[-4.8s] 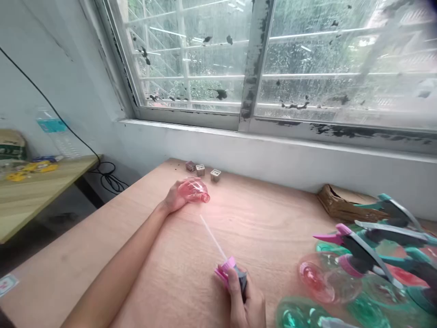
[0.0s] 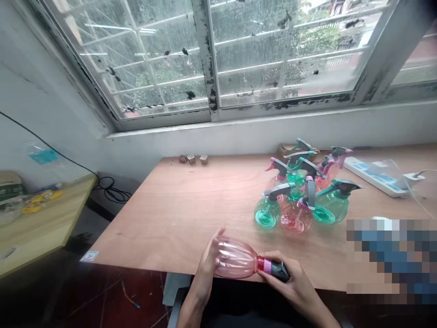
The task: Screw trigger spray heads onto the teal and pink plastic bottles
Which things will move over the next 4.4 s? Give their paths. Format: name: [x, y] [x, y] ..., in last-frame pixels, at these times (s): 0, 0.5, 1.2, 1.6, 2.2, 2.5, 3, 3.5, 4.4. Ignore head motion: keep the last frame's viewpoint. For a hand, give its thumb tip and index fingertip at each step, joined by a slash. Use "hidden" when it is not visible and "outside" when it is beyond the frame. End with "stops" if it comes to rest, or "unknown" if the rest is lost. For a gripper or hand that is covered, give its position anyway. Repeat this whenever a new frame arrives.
pink ribbed plastic bottle: [236, 259] [234, 269] [230, 270] [230, 266] [231, 263] [243, 262] [239, 224] [241, 247] [244, 246]
pink and grey trigger spray head: [276, 270] [277, 271] [277, 279] [274, 274] [271, 276] [285, 271] [278, 230] [281, 251] [283, 254]
left hand: [215, 239]/[223, 227] [208, 269]/[217, 229] [194, 267]/[209, 227] [217, 276]/[216, 232] [220, 255]/[224, 233] [244, 276]/[224, 223] [239, 240]/[229, 206] [233, 245]/[230, 219] [240, 266]/[225, 219]
right hand: [260, 273]/[258, 264] [261, 274]/[259, 262] [262, 288]/[259, 267] [259, 280]/[255, 261] [260, 282]/[257, 263] [274, 272]/[271, 251] [263, 239]/[263, 231] [266, 254]/[264, 244] [269, 255]/[269, 246]

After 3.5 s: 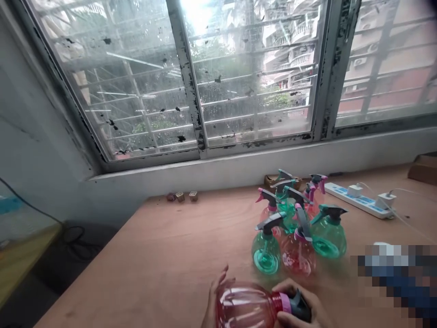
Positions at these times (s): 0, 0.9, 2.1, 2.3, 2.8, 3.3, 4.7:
pink ribbed plastic bottle: [246, 306] [248, 305] [250, 308] [247, 314] [249, 316] [250, 319] [256, 308]
pink and grey trigger spray head: [296, 306] [300, 311] [299, 310] [296, 319] [299, 320] [299, 315] [303, 307]
left hand: [234, 305]/[228, 265] outside/[222, 266] outside/[223, 268] [220, 304]/[223, 266] [226, 320]/[222, 267] outside/[219, 271] outside/[230, 284]
right hand: [278, 314]/[274, 298] [283, 316]/[281, 301] [282, 320]/[279, 304] outside/[274, 313] outside/[278, 316] [281, 324]/[279, 310] [285, 312]/[282, 299]

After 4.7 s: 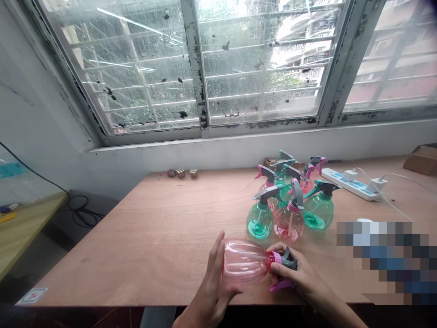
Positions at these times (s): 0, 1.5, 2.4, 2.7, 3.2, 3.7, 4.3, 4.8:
left hand: [236, 282]/[224, 241] [242, 292]/[219, 233] [242, 293]/[222, 235] [240, 286]/[222, 233] [244, 299]/[214, 232] [241, 288]/[221, 234] stops
right hand: [270, 264]/[268, 256] [267, 277]/[266, 265] [271, 262]/[270, 256] [268, 270]/[267, 260] [271, 264]/[270, 256] stops

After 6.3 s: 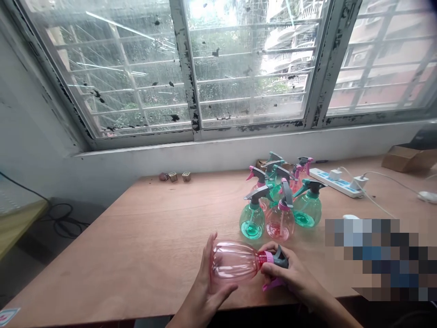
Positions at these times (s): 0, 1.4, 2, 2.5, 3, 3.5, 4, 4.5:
left hand: [233, 283]/[212, 236] [236, 298]/[211, 237] [235, 295]/[214, 238] [235, 292]/[213, 237] [235, 291]/[210, 237] [239, 301]/[212, 236] [239, 302]/[217, 237] [237, 296]/[219, 239]
right hand: [262, 266]/[261, 257] [263, 273]/[261, 261] [262, 272]/[261, 262] [263, 270]/[262, 260] [261, 278]/[260, 264] [261, 271]/[261, 261] stops

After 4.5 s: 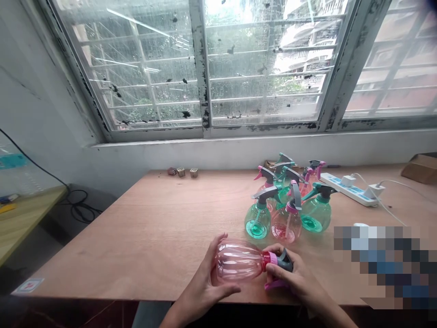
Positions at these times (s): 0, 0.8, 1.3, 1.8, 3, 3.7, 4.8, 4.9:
left hand: [240, 289]/[225, 234] [239, 286]/[217, 230] [239, 286]/[220, 232] [235, 280]/[220, 233] [236, 280]/[220, 231] [237, 280]/[219, 230] [236, 277]/[221, 233] [237, 281]/[222, 233]

